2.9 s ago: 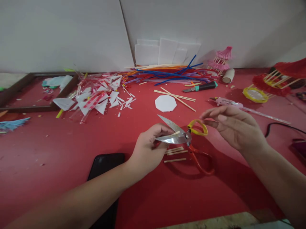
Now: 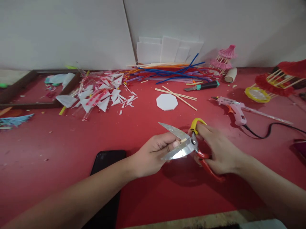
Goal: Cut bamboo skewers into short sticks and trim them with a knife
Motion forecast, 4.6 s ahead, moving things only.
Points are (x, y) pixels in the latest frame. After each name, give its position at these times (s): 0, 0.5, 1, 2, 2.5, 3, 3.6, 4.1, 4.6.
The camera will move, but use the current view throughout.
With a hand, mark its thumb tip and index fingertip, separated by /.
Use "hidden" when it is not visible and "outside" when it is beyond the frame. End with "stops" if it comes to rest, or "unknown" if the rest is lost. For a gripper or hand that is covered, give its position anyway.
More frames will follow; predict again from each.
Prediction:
scissors with yellow and red handles: (194, 142) (194, 140) (192, 141) (192, 136) (196, 124) (195, 126) (195, 126) (196, 127) (198, 118)
short bamboo stick: (182, 141) (181, 136) (180, 138) (179, 135) (169, 125) (182, 139) (181, 140) (172, 128) (167, 122)
left hand: (185, 145)/(191, 150) (179, 144)/(182, 145) (173, 147)/(187, 147) (171, 132)/(175, 145) (168, 129)/(172, 133) (173, 147)/(175, 151) (170, 148)/(172, 150) (173, 131)/(172, 133) (165, 123)/(170, 130)
right hand: (198, 152)/(197, 143) (198, 151)/(199, 144) (192, 150)/(197, 143) (192, 151)/(196, 132) (203, 134)/(202, 124) (192, 146)/(185, 144) (191, 146)/(187, 150) (213, 137)/(209, 130) (200, 129)/(209, 126)

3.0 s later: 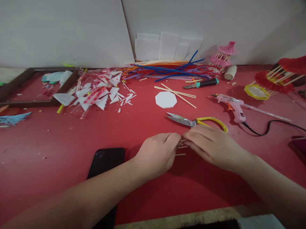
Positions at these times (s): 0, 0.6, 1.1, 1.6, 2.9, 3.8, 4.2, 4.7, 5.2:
scissors with yellow and red handles: (194, 123) (194, 123) (195, 124) (197, 116) (195, 130) (196, 131) (197, 133) (194, 134) (190, 133)
short bamboo stick: (181, 137) (180, 138) (171, 125) (166, 119) (169, 122) (171, 124) (172, 125) (176, 128) (174, 126)
left hand: (172, 145)/(174, 148) (169, 145)/(171, 148) (172, 128)/(171, 131) (164, 121)/(169, 128) (166, 127)/(170, 129) (166, 130)/(171, 131) (167, 131)/(172, 132) (168, 133)/(173, 137) (169, 130)/(171, 138)
right hand: (191, 143)/(184, 142) (190, 144)/(186, 148) (212, 135)/(208, 128) (199, 127)/(209, 124) (190, 139)/(201, 132) (193, 140)/(201, 134) (199, 139)/(205, 138) (196, 140)/(199, 135) (191, 141)/(194, 136)

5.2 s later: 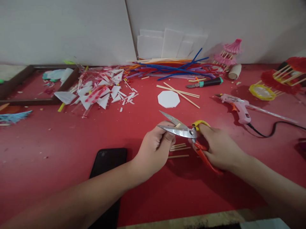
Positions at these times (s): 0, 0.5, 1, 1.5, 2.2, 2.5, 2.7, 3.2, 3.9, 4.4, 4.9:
scissors with yellow and red handles: (193, 133) (188, 129) (190, 131) (191, 134) (186, 131) (174, 119) (166, 112) (167, 111) (197, 130) (205, 119) (208, 123)
short bamboo stick: (177, 127) (172, 122) (175, 127) (177, 129) (172, 125) (158, 115) (149, 109) (146, 110) (170, 124) (175, 127) (172, 131)
left hand: (172, 131)/(175, 139) (171, 125)/(172, 132) (172, 130)/(172, 140) (175, 131)/(176, 142) (170, 131)/(175, 137) unknown
right hand: (194, 142)/(197, 137) (194, 140)/(194, 136) (195, 141)/(194, 132) (196, 146)/(195, 137) (191, 143)/(188, 133) (180, 131)/(179, 129) (175, 125)/(178, 127) (176, 123)/(181, 122) (199, 137)/(199, 132) (207, 129)/(207, 121) unknown

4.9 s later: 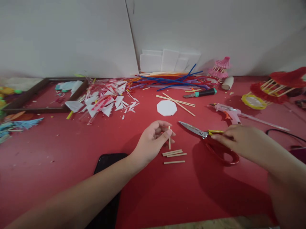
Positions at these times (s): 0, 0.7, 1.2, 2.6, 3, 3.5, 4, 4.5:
scissors with yellow and red handles: (203, 130) (208, 136) (208, 136) (208, 136) (208, 136) (208, 136) (208, 136) (206, 135)
long bamboo skewer: (179, 104) (173, 94) (185, 117) (168, 116) (170, 115) (174, 116) (174, 117) (170, 116)
left hand: (172, 131)/(170, 129) (168, 131)/(168, 128) (168, 133)/(172, 128) (169, 134)/(167, 134) (171, 135)/(169, 135) (172, 136)/(172, 134) (172, 136)/(170, 136) (171, 135)/(169, 136)

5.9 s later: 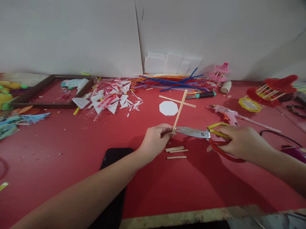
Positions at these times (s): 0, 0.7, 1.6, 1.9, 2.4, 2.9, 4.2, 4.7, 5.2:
scissors with yellow and red handles: (207, 134) (206, 133) (208, 139) (208, 141) (209, 147) (209, 147) (202, 131) (199, 131) (198, 130)
short bamboo stick: (174, 132) (174, 131) (175, 131) (177, 144) (179, 152) (179, 149) hidden hidden hidden
long bamboo skewer: (180, 111) (181, 112) (182, 108) (182, 122) (184, 127) (185, 125) (187, 111) (182, 110) (182, 110)
left hand: (174, 133)/(175, 136) (173, 134)/(174, 136) (175, 134)/(177, 137) (181, 143)/(180, 145) (186, 150)/(184, 150) (185, 146)/(185, 147) (173, 132)/(178, 131) (170, 132)/(177, 134) (172, 132)/(176, 134)

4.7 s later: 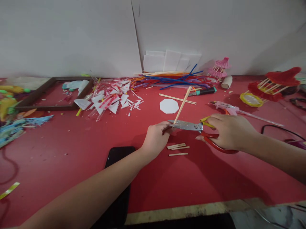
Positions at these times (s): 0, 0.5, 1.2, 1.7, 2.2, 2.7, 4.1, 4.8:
scissors with yellow and red handles: (199, 127) (199, 127) (199, 127) (198, 126) (202, 132) (205, 108) (204, 117) (196, 130)
short bamboo stick: hidden hidden hidden (175, 130) (178, 139) (177, 136) (178, 143) (178, 143)
long bamboo skewer: (182, 107) (182, 107) (179, 108) (183, 104) (181, 116) (203, 78) (206, 87) (200, 98)
left hand: (171, 129)/(178, 131) (173, 130)/(177, 131) (171, 130)/(175, 131) (173, 132)/(176, 133) (183, 144)/(182, 143) (174, 142)/(177, 141) (168, 124)/(171, 130) (174, 127)/(177, 133)
right hand: (200, 135)/(206, 126) (200, 134)/(206, 128) (200, 134)/(204, 124) (198, 134)/(211, 132) (203, 144)/(219, 147) (200, 121)/(218, 124) (197, 126)/(215, 128) (193, 139)/(206, 137)

